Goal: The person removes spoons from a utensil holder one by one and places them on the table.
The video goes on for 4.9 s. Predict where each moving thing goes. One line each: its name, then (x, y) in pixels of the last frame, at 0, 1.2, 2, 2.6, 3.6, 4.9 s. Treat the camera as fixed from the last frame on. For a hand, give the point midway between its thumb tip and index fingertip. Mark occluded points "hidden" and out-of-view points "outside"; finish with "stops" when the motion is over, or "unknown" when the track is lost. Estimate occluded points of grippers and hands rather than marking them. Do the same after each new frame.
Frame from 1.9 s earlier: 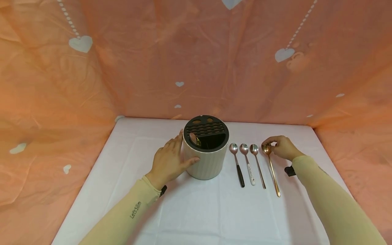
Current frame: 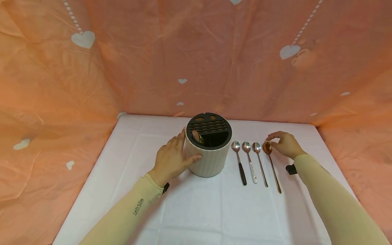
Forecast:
right hand: (267, 142) (204, 142) (207, 140) (205, 140) (202, 141) (206, 140)

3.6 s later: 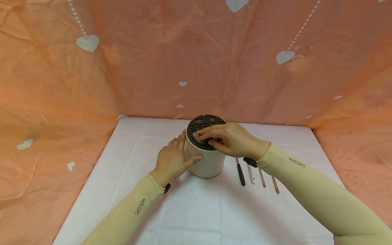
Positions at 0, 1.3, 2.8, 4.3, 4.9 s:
gold spoon with dark green handle: (203, 140) (207, 139) (211, 123) (287, 152) (289, 164)
right hand: (203, 141) (206, 141) (216, 118) (289, 133) (284, 147)

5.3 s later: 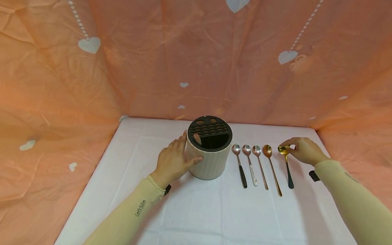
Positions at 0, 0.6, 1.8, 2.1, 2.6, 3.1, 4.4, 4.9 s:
silver spoon with plain white handle: (197, 139) (197, 139) (197, 139) (197, 139) (197, 139) (197, 139) (203, 140) (206, 136)
right hand: (283, 149) (279, 152) (279, 152) (278, 148) (263, 136) (227, 138) (202, 141) (204, 135)

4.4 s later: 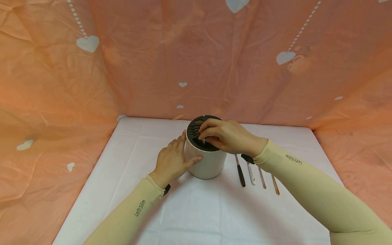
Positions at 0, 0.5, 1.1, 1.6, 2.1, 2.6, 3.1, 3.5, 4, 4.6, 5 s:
silver spoon with plain white handle: (203, 140) (206, 135) (199, 136) (207, 135) (226, 115) (261, 118) (283, 141) (287, 152) (289, 156) (293, 162) (296, 167)
right hand: (202, 141) (204, 135) (200, 140) (206, 127) (237, 95) (275, 95) (288, 119) (288, 132) (285, 135) (287, 142) (286, 150)

